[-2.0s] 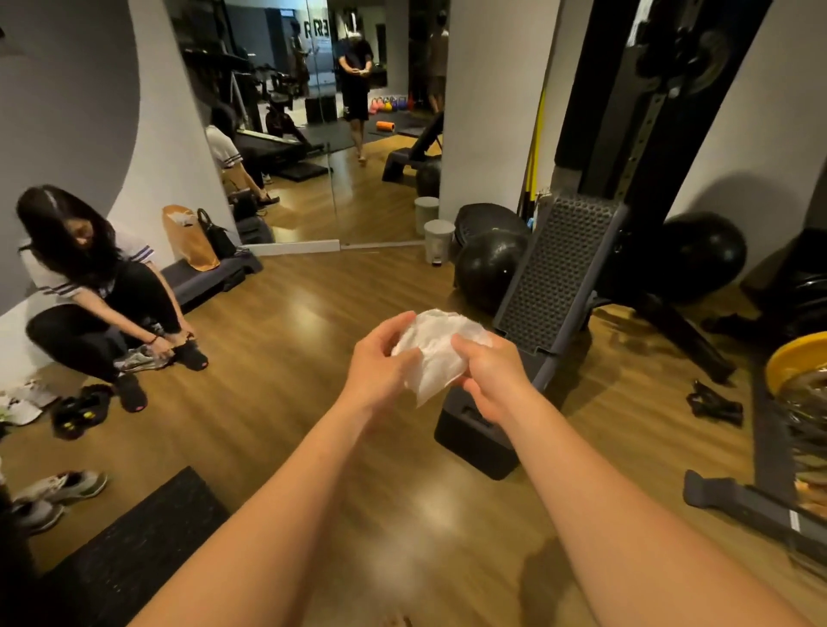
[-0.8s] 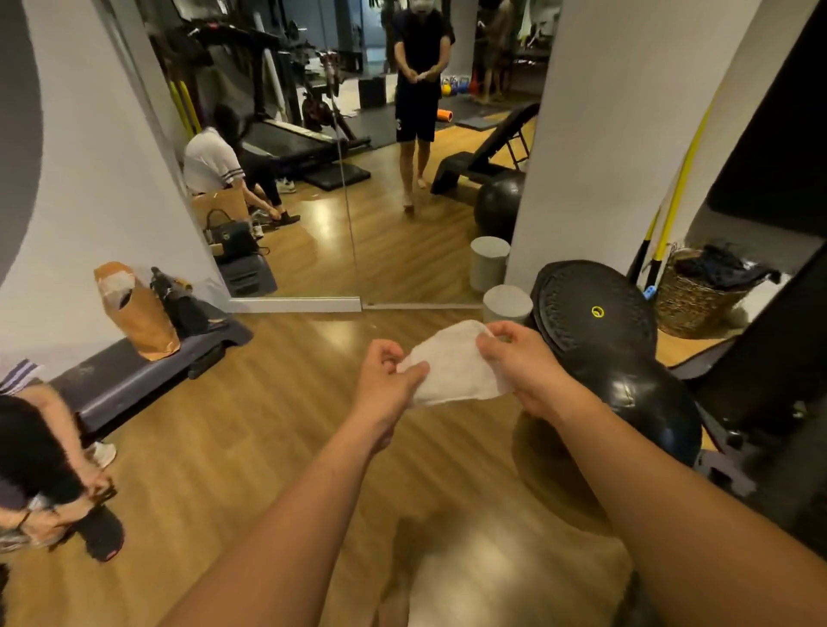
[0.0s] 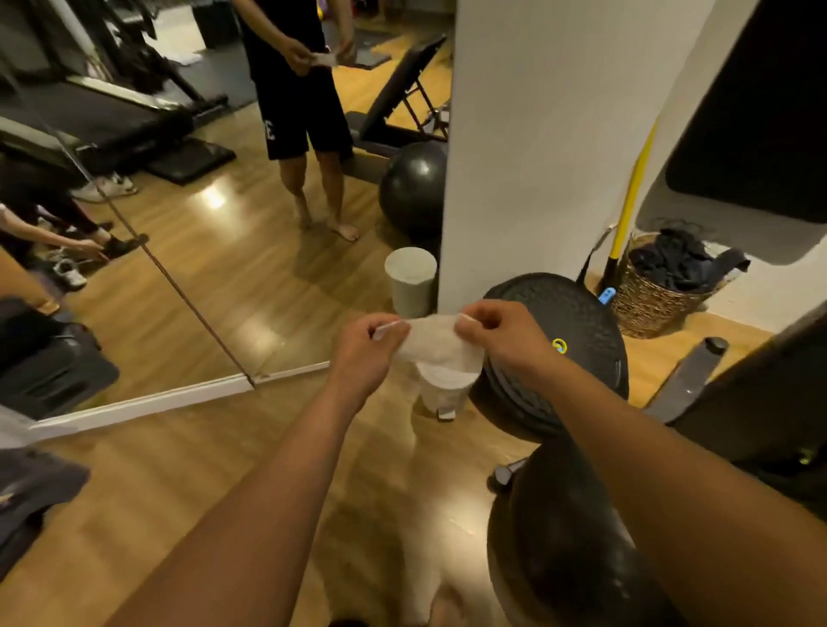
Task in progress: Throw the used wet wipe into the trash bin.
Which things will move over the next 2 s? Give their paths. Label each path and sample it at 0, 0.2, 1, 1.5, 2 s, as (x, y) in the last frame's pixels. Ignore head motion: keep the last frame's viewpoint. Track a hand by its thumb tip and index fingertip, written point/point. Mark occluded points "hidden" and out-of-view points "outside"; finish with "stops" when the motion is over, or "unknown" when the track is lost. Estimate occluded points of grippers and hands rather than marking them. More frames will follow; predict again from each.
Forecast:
white wet wipe: (437, 343) (410, 279) (425, 208) (440, 244) (445, 302)
left hand: (406, 324)/(411, 326) (385, 253)/(389, 253) (415, 195)/(417, 196) (429, 245)/(429, 242) (435, 305)/(435, 303)
right hand: (456, 323)/(453, 323) (422, 271)/(423, 279) (441, 200)/(439, 202) (454, 244)/(452, 244) (456, 305)/(455, 302)

